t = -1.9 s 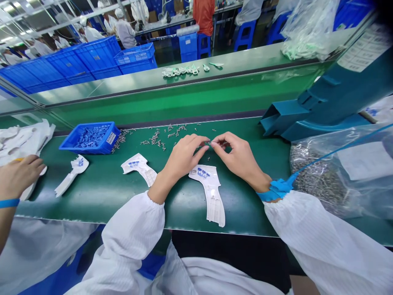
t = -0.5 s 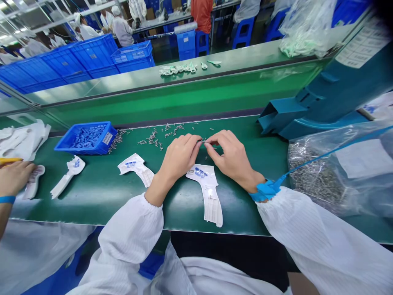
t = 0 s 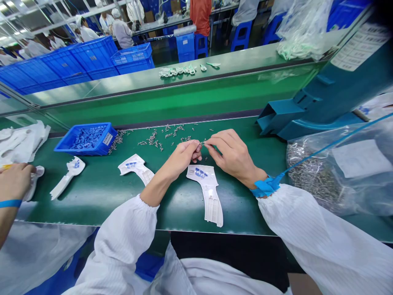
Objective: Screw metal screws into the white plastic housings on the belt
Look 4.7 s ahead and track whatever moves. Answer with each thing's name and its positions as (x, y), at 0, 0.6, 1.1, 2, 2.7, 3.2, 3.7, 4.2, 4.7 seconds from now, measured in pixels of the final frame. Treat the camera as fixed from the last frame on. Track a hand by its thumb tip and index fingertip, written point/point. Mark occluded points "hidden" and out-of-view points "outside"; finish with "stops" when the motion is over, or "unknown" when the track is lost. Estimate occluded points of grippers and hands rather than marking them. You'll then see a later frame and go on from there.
left hand: (200, 140)/(197, 153) (203, 144)/(203, 141) (204, 141)/(205, 146) (202, 144)/(203, 146) (200, 145)/(201, 151) (199, 143)/(194, 157) (199, 145)/(201, 143) (202, 143)/(203, 148) (200, 140)/(199, 141)

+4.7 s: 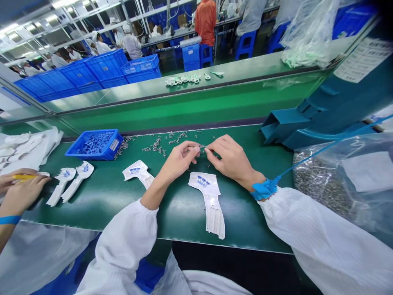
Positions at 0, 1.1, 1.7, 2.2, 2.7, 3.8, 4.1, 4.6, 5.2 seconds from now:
small tangle of metal screws: (203, 148) (195, 157) (204, 156) (202, 153) (203, 152) (354, 31) outside hidden hidden
left hand: (202, 148)/(202, 149) (197, 155)/(195, 165) (202, 158)/(206, 155) (199, 156)/(200, 156) (198, 156)/(202, 160) (209, 166)/(210, 167) (198, 180)/(199, 178) (202, 202)/(207, 182) (201, 201)/(208, 188)
right hand: (207, 150)/(206, 156) (201, 156)/(205, 161) (207, 158)/(209, 164) (203, 154)/(204, 160) (201, 154)/(203, 158) (349, 42)/(344, 47) outside (334, 64)/(318, 65) (192, 161)/(189, 165)

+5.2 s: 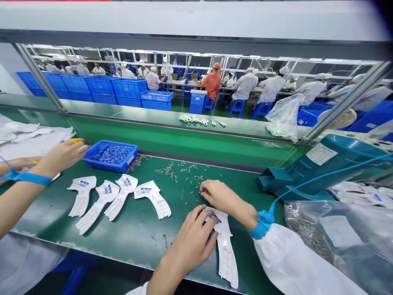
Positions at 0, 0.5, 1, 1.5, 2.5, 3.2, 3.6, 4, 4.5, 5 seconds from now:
white plastic housing with blue inserts: (223, 238) (223, 238) (223, 238) (222, 237) (219, 235) (219, 235) (219, 234) (219, 234) (219, 236) (220, 231)
small metal screw: hidden hidden (219, 199) (223, 223) (226, 244) stops
left hand: (215, 233)/(222, 221) (213, 231)/(221, 219) (211, 229)/(217, 220) (218, 233)/(222, 224) (234, 264)/(222, 227) (234, 264)/(224, 228) unknown
right hand: (206, 192)/(202, 195) (384, 141)/(384, 145) (223, 200)/(216, 199) (223, 220)/(223, 226) (224, 239)/(229, 251) (224, 240)/(232, 250) (225, 239)/(232, 250) (224, 240)/(233, 249) (225, 241)/(225, 241) (230, 231)/(226, 234)

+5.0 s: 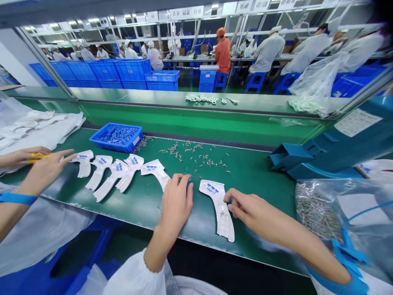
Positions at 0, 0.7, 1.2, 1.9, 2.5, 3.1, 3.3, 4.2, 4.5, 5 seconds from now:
white plastic housing with blue inserts: (220, 204) (220, 205) (218, 203) (208, 200) (217, 195) (220, 192) (223, 185) (230, 181) (227, 180) (227, 190)
left hand: (191, 186)/(192, 178) (204, 196)/(206, 196) (202, 192)/(212, 190) (196, 185)/(199, 189) (202, 185)/(205, 181) (207, 181)/(208, 179) (212, 175)/(213, 174) (218, 172)/(215, 167) (215, 167)/(213, 166) (210, 167)/(209, 169)
right hand: (229, 204)/(226, 207) (226, 196)/(220, 195) (227, 197)/(221, 197) (229, 195)/(222, 196) (220, 180)/(216, 176) (223, 175)/(216, 172) (224, 175)/(212, 169) (235, 171)/(226, 166) (233, 172)/(225, 165) (234, 176)/(230, 173)

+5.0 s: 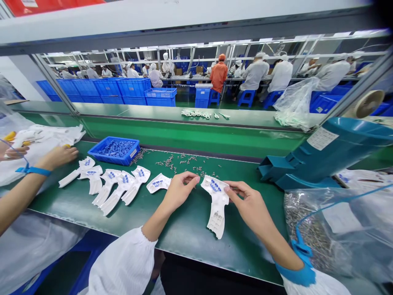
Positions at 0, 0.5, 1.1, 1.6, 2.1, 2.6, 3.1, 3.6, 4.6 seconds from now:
white plastic housing with blue inserts: (218, 201) (215, 202) (215, 202) (215, 202) (216, 207) (217, 207) (216, 208) (217, 208) (227, 204)
small metal screw: hidden (213, 211) (213, 213) (215, 214) (221, 217) (222, 217) (220, 217) (221, 221) hidden
left hand: (201, 178)/(201, 180) (211, 215)/(213, 214) (210, 217)/(212, 215) (213, 218)/(217, 217) (224, 236)/(218, 209) (224, 236)/(218, 210) (224, 236)/(218, 210) (230, 243)/(218, 212) (217, 225)/(218, 223)
right hand: (224, 186)/(221, 183) (214, 208)/(207, 208) (216, 212)/(212, 215) (217, 210)/(215, 217) (222, 215)/(222, 224) (223, 214)/(225, 224) (223, 215)/(223, 221) (224, 222)/(224, 228) (226, 217)/(226, 218)

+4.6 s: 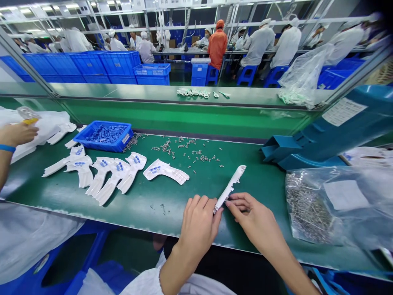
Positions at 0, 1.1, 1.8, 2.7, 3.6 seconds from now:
white plastic housing with blue inserts: (229, 188) (221, 179) (219, 193) (218, 191) (216, 194)
left hand: (219, 209)/(219, 206) (202, 201)/(206, 193) (216, 219)/(212, 204) (212, 210)/(215, 211) (219, 218)/(215, 199)
right hand: (228, 200)/(228, 201) (222, 200)/(216, 198) (222, 214)/(225, 209) (214, 203)/(215, 211) (220, 205)/(223, 204)

